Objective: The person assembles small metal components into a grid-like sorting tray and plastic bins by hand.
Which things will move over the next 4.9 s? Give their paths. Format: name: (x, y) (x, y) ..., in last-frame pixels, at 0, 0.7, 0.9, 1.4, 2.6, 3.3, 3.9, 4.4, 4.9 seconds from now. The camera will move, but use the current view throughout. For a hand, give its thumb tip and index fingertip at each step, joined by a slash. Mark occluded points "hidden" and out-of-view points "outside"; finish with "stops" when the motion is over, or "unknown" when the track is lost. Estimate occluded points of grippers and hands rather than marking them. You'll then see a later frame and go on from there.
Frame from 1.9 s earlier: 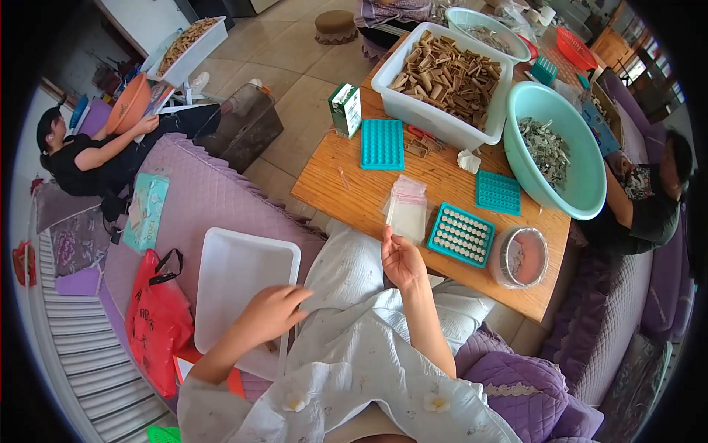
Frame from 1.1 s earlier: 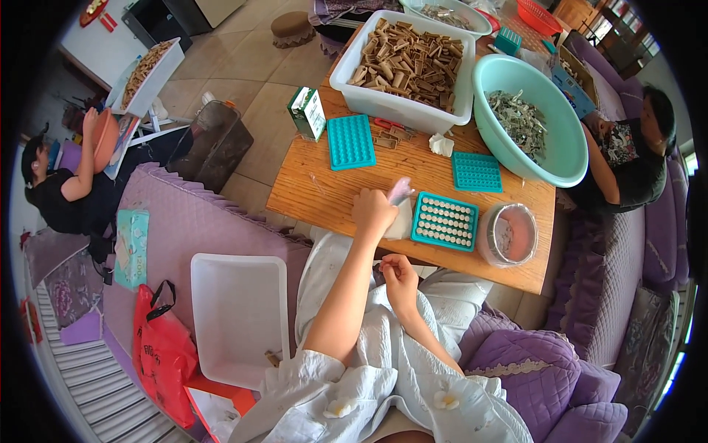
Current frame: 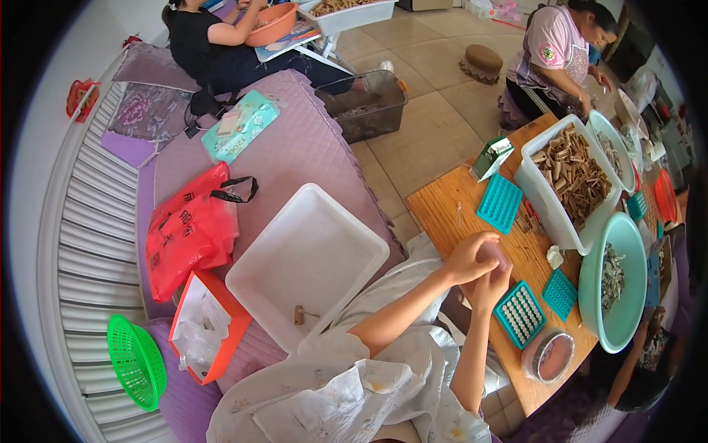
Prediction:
stack of small clear zip bags: (492, 255) (486, 260) (491, 252) (510, 264) (511, 256) (501, 251) stops
left hand: (494, 261)/(495, 235) (488, 266)/(493, 242) (489, 255)/(491, 242) (504, 262)/(503, 261) (522, 245)/(527, 242) (541, 198)/(542, 195) (570, 193)/(571, 191) (579, 206)/(569, 200) (575, 200)/(569, 196)
right hand: (490, 259)/(496, 252) (484, 261)/(493, 258) (490, 260)/(493, 259) (507, 270)/(508, 268) (563, 369)/(564, 366) (623, 267)/(623, 267) (612, 273)/(611, 271) (627, 295)/(627, 292) (590, 330)/(589, 325)

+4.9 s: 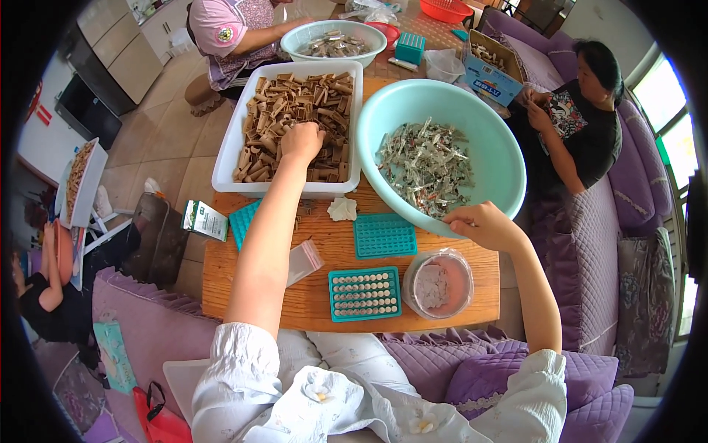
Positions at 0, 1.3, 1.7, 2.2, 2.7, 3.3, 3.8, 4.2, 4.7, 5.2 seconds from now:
empty teal grid tray: (385, 236) (393, 237) (290, 228) (254, 231) (255, 230) (254, 238) stops
small metal component with wire bundle: hidden hidden hidden hidden (445, 205) (376, 325) (367, 368) (359, 386) (396, 365) (437, 340)
left hand: (322, 133)/(315, 137) (373, 256)/(379, 215) (291, 262)/(266, 219) (271, 236)/(238, 231) (268, 234)/(238, 232) (377, 330)/(377, 305) (343, 371)/(324, 351) (294, 380)/(309, 368) (352, 339)/(344, 337) (317, 152)/(318, 149)
right hand: (454, 225)/(449, 219) (459, 158)/(466, 157) (460, 165)/(470, 168) (449, 190)/(463, 194) (443, 197)/(460, 201) (394, 327)/(383, 322) (375, 364)/(376, 362) (362, 383)/(368, 378) (393, 367)/(401, 361) (435, 346)/(441, 341)

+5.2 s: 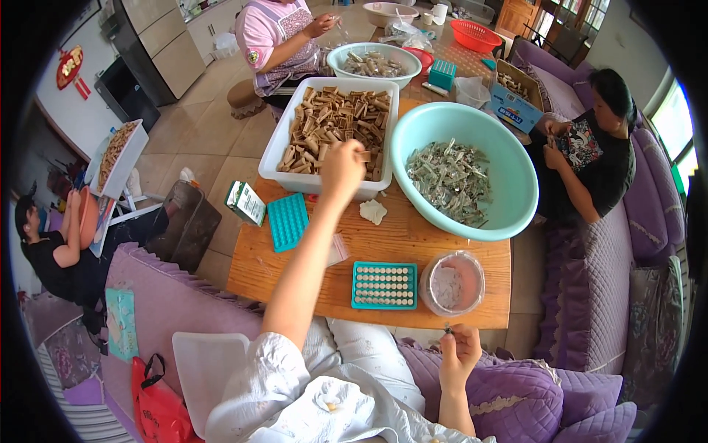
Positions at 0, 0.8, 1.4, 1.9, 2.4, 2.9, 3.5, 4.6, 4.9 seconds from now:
small metal component with wire bundle: (448, 330) (449, 310) (418, 303) (386, 339) (365, 343) (364, 336) (357, 331) (362, 325) (329, 314)
brown plastic casing half: hidden (349, 120) (365, 200) (388, 331) (363, 338) (361, 332) (357, 329) (362, 325) (329, 314)
left hand: (357, 154)/(358, 152) (345, 121)/(346, 120) (393, 253)/(416, 246) (374, 341)/(386, 313) (365, 354)/(363, 313) (354, 339)/(360, 305) (357, 334)/(356, 300) (361, 331)/(361, 311) (324, 314)/(324, 295)
right hand: (446, 335)/(451, 331) (449, 310)/(453, 307) (422, 313)/(424, 310) (388, 341)/(398, 342) (371, 356)/(365, 350) (382, 338)/(382, 333) (374, 342)/(375, 333) (366, 329)/(369, 316) (416, 302)/(420, 288)

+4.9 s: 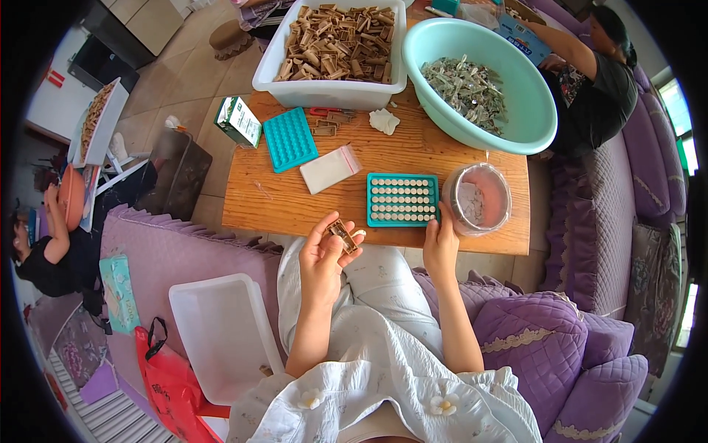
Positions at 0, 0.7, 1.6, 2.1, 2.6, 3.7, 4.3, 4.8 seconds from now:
small metal component with wire bundle: (343, 236) (350, 242) (368, 257) (367, 254) (378, 260) (368, 254) (374, 258) (378, 257)
brown plastic casing half: (343, 236) (350, 242) (368, 257) (367, 254) (378, 260) (368, 254) (373, 259) (378, 257)
left hand: (338, 236)/(335, 214) (343, 239)/(343, 219) (362, 252)/(370, 237) (362, 248)/(371, 234) (375, 256)/(382, 239) (369, 251)/(374, 237) (377, 263)/(378, 241) (384, 264)/(384, 242)
right hand: (436, 221)/(439, 206) (427, 210)/(426, 202) (398, 250)/(393, 235) (426, 224)/(427, 218) (387, 258)/(390, 249) (424, 185)/(423, 182) (386, 260)/(386, 253) (390, 260)/(390, 253)

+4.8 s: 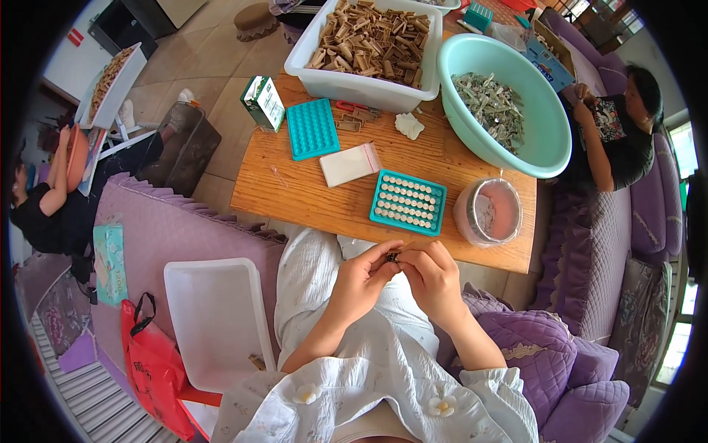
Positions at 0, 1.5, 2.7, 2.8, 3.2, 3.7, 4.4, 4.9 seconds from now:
small metal component with wire bundle: (393, 258) (336, 205) (396, 210) (398, 209) (411, 215) (419, 241) (429, 278) hidden
brown plastic casing half: (393, 258) (335, 205) (394, 246) (396, 247) (410, 252) (419, 261) (382, 251) (416, 267)
brown plastic casing half: hidden (396, 42) (408, 246) (411, 246) (424, 250) (420, 254) (386, 249) (420, 264)
left hand: (397, 265)/(399, 244) (323, 200)/(331, 185) (403, 261)/(392, 228) (405, 262)/(394, 229) (415, 264)/(409, 235) (432, 269)/(424, 236) (355, 243)/(393, 235) (407, 271)/(432, 265)
right hand: (404, 262)/(407, 256) (395, 49)/(384, 39) (403, 261)/(411, 236) (404, 259)/(415, 236) (415, 260)/(429, 239) (405, 268)/(416, 244) (487, 207)/(485, 197) (481, 203)/(478, 205)

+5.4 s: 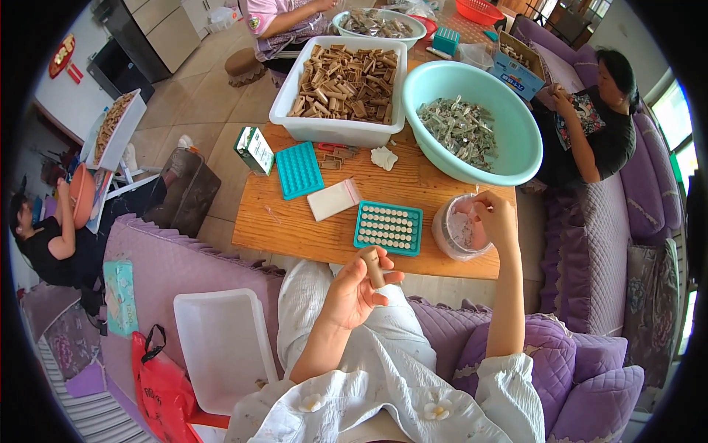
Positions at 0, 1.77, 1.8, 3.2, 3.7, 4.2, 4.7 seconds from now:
brown plastic casing half: (372, 268) hidden hidden hidden (239, 344) stops
brown plastic casing half: (375, 267) hidden hidden hidden (240, 344) stops
small metal component with wire bundle: hidden hidden hidden (497, 149) (429, 216) (405, 224) (397, 227)
left hand: (354, 258)/(380, 252) (232, 344)/(224, 344) (235, 346)/(228, 346) (272, 281)/(266, 272) (360, 267)/(358, 252) (404, 239)/(398, 218) (394, 237)/(391, 221)
right hand: (481, 205)/(476, 203) (468, 128)/(469, 125) (466, 124)/(467, 119) (510, 135)/(506, 131) (447, 168)/(447, 147) (413, 248)/(412, 228) (407, 236)/(407, 219)

